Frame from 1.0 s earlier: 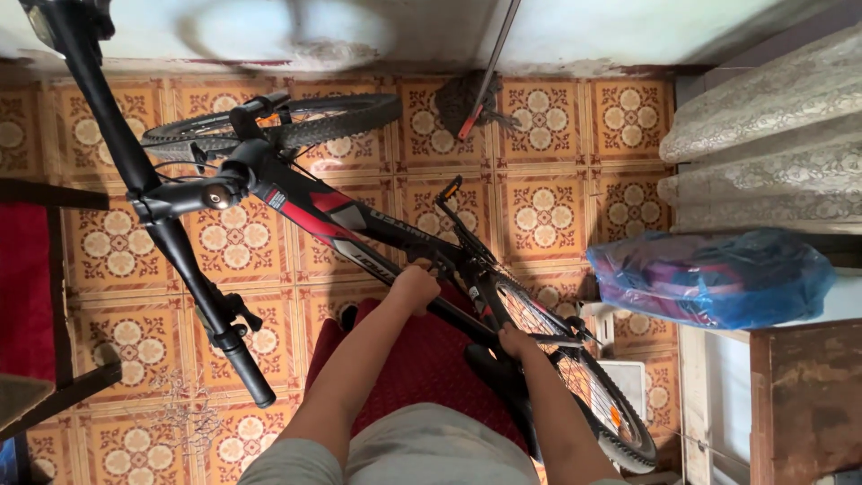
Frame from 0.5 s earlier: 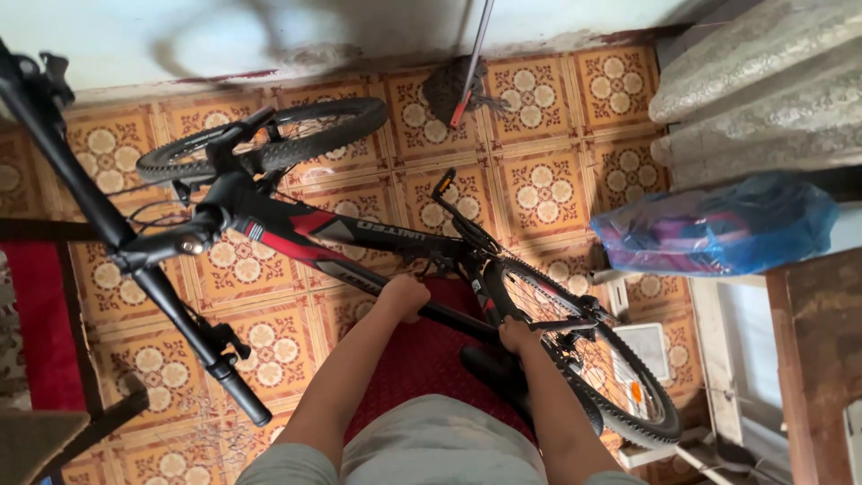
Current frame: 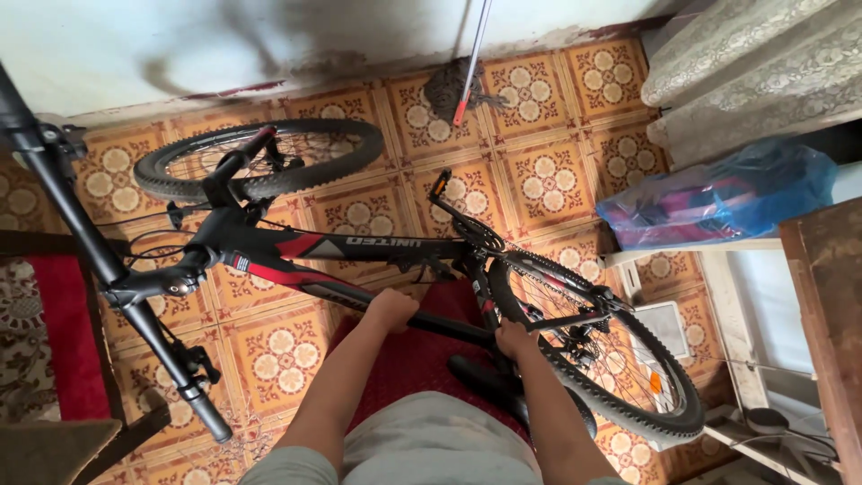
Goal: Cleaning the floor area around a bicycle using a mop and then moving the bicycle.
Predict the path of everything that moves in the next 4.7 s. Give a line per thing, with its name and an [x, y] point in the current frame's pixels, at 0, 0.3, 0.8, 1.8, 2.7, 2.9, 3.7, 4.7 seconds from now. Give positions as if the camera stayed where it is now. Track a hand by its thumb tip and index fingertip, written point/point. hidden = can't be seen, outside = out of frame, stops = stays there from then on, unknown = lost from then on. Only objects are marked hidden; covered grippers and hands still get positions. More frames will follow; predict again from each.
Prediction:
black and red mountain bicycle: [364, 276] [356, 283] [370, 284] [375, 320] [356, 338] [344, 344] [349, 342] [451, 371]
left hand: [403, 322]/[406, 316] [393, 328]/[396, 324] [438, 330]/[398, 328] [426, 382]/[391, 369] [396, 412]/[373, 389] [374, 422]/[343, 404] [378, 429]/[355, 405] [458, 398]/[471, 396]
right hand: [498, 328]/[501, 325] [492, 337]/[495, 334] [501, 344]/[502, 341] [484, 409]/[488, 404] [451, 450]/[456, 447] [439, 457]/[441, 455] [424, 472]/[427, 469] outside

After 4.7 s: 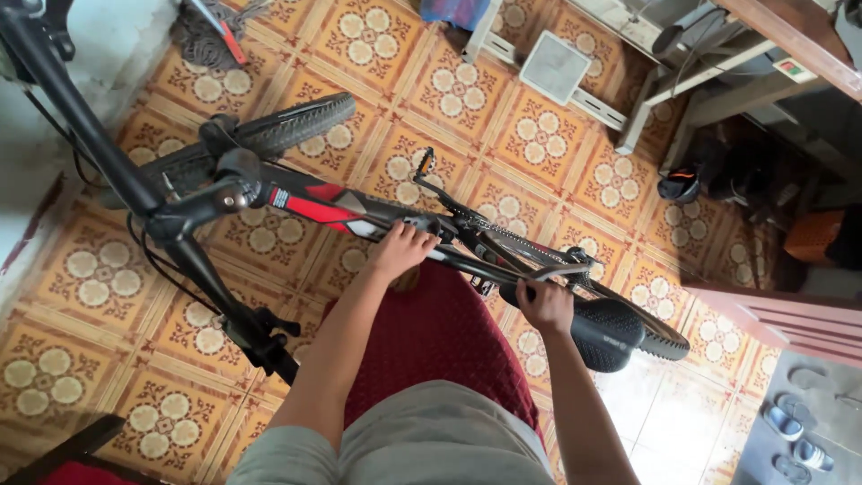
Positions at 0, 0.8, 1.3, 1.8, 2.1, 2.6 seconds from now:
black and red mountain bicycle: [397, 232] [495, 220] [572, 235] [575, 228] [606, 231] [603, 214]
left hand: [423, 245]/[431, 234] [476, 215]/[509, 203] [559, 221]/[594, 221] [558, 221]/[578, 182] [516, 227]/[490, 186] [482, 161]/[488, 113]
right hand: [518, 280]/[525, 283] [628, 298]/[626, 311] [684, 326]/[674, 340] [687, 320]/[680, 334] [692, 317]/[688, 328] [703, 303]/[688, 329]

